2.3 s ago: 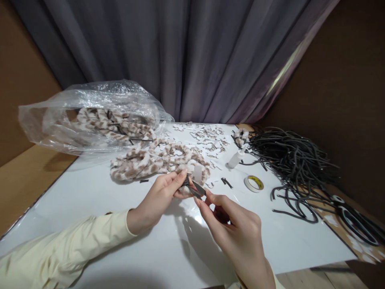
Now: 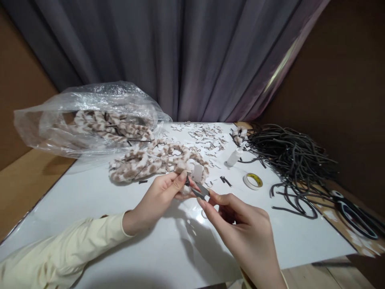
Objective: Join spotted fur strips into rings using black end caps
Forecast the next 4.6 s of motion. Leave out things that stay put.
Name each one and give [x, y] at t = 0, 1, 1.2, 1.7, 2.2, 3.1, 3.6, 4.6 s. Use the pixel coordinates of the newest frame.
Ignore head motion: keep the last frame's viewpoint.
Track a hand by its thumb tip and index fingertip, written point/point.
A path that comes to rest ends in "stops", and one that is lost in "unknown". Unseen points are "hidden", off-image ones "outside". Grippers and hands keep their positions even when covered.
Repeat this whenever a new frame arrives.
spotted fur ring with black end cap: [187, 180] [184, 177] [184, 174] [188, 175] [179, 188] [188, 198] [190, 200] [181, 220]
red-handled thread snips: [215, 206] [210, 200] [220, 203] [231, 203] hidden hidden hidden hidden
left hand: [191, 173]/[198, 186] [186, 168]/[196, 181] [186, 165]/[192, 180] [191, 189]/[194, 195] unknown
right hand: [208, 201]/[212, 212] [200, 197]/[204, 208] [215, 201]/[220, 209] [227, 199]/[226, 198] [188, 201]/[184, 188] [196, 203]/[197, 209] [195, 197]/[191, 200] [189, 204]/[185, 202]

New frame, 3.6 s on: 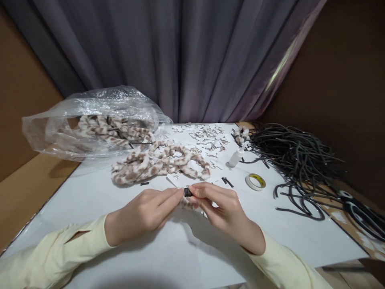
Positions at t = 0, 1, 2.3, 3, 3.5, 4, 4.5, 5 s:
spotted fur ring with black end cap: [189, 201] [182, 221] [187, 225] [185, 231] [185, 228] [188, 220] [203, 189] [200, 183]
left hand: [173, 204]/[190, 196] [186, 203]/[182, 212] [188, 196]/[183, 209] [187, 202]/[176, 210] [189, 202]/[184, 210] [191, 190]/[187, 199] [200, 165]/[202, 177] [194, 163]/[198, 173]
right hand: [195, 199]/[191, 201] [190, 205]/[186, 204] [191, 199]/[186, 192] [191, 210]/[185, 201] [193, 210]/[187, 194] [197, 202]/[189, 194] [198, 188]/[203, 192] [198, 186]/[199, 194]

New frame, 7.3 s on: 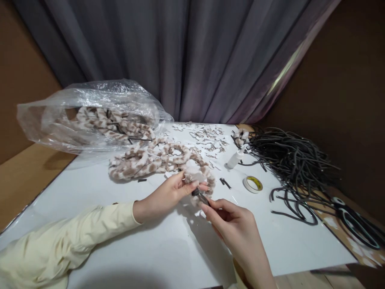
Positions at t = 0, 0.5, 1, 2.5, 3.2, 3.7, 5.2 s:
spotted fur ring with black end cap: [197, 184] [197, 187] [210, 191] [213, 191] [199, 195] [179, 187] [167, 174]
red-handled thread snips: [214, 210] [220, 209] [217, 210] [220, 209] [222, 208] [243, 204] [261, 210]
left hand: [201, 181]/[204, 182] [199, 178]/[200, 181] [200, 177]/[200, 187] [202, 182]/[193, 187] [198, 173]/[195, 178] [178, 172]/[176, 180] [176, 190]/[173, 193]
right hand: [202, 204]/[203, 214] [209, 202]/[208, 206] [204, 204]/[203, 213] [204, 205]/[202, 213] [208, 203]/[205, 205] [232, 198]/[233, 198] [300, 133]/[301, 140]

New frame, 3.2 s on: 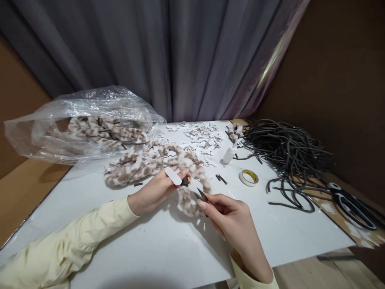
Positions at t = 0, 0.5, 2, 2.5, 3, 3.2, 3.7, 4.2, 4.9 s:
spotted fur ring with black end cap: [192, 193] [174, 188] [162, 175] [159, 179] [143, 187] [147, 177] [156, 193] [151, 207] [151, 198]
red-handled thread snips: [211, 205] [235, 204] [231, 204] stops
black cord piece: hidden hidden hidden [303, 134] [371, 79] [353, 97] [189, 138] [167, 176] [191, 170]
left hand: [189, 173]/[188, 178] [171, 173]/[170, 181] [173, 191]/[169, 194] [167, 187]/[158, 189] [160, 173]/[158, 181] [156, 179]/[162, 182] [172, 190]/[184, 181] [173, 187]/[175, 195] [170, 160]/[167, 191]
right hand: [201, 201]/[200, 202] [227, 193]/[229, 193] [290, 123]/[292, 130] [301, 126]/[309, 129] [365, 86]/outside [337, 82]/[336, 68] [194, 139]/[187, 138] [163, 178]/[162, 177] [181, 157]/[172, 151]

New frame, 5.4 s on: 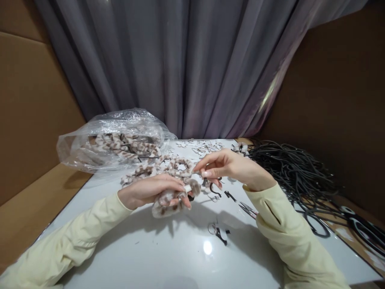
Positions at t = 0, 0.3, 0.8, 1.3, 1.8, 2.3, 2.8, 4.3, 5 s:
spotted fur ring with black end cap: [173, 201] [172, 201] [173, 195] [173, 200] [171, 206] [172, 201] [176, 201] [192, 190] [175, 195]
black cord piece: [211, 185] [219, 197] [206, 200] [209, 199] [208, 199] [206, 197] [204, 195] [188, 188] [183, 189]
left hand: [188, 189]/[191, 204] [187, 192]/[185, 203] [188, 191]/[185, 203] [188, 180]/[185, 203] [189, 185]/[181, 201] [189, 183]/[190, 193] [181, 185]/[185, 185] [187, 201]/[192, 188] [180, 170]/[175, 176]
right hand: [202, 176]/[193, 172] [196, 189]/[192, 190] [192, 185]/[194, 188] [194, 186]/[191, 190] [196, 187]/[190, 193] [192, 183]/[188, 189] [189, 179]/[187, 184] [189, 173]/[187, 179] [185, 178]/[191, 189]

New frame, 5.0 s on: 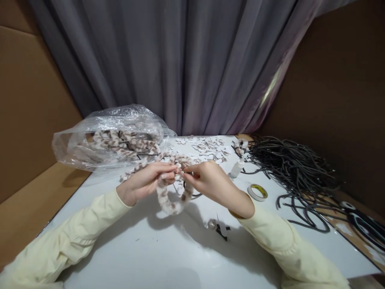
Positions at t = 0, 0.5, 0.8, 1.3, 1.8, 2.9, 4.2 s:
spotted fur ring with black end cap: [174, 192] [179, 180] [179, 187] [182, 189] [182, 191] [175, 202] [182, 191]
black cord piece: [182, 186] [187, 182] [185, 187] [185, 194] [203, 204] [185, 177] [181, 196]
left hand: [179, 167]/[174, 173] [179, 165]/[176, 168] [181, 172]/[181, 172] [175, 189]/[179, 194] [174, 203]/[183, 206] [179, 183]/[176, 188] [175, 193]/[181, 193]
right hand: [185, 174]/[191, 185] [188, 168]/[191, 174] [188, 176]/[194, 186] [185, 195]/[191, 203] [189, 188]/[199, 196] [196, 184]/[188, 190] [195, 199]/[193, 204]

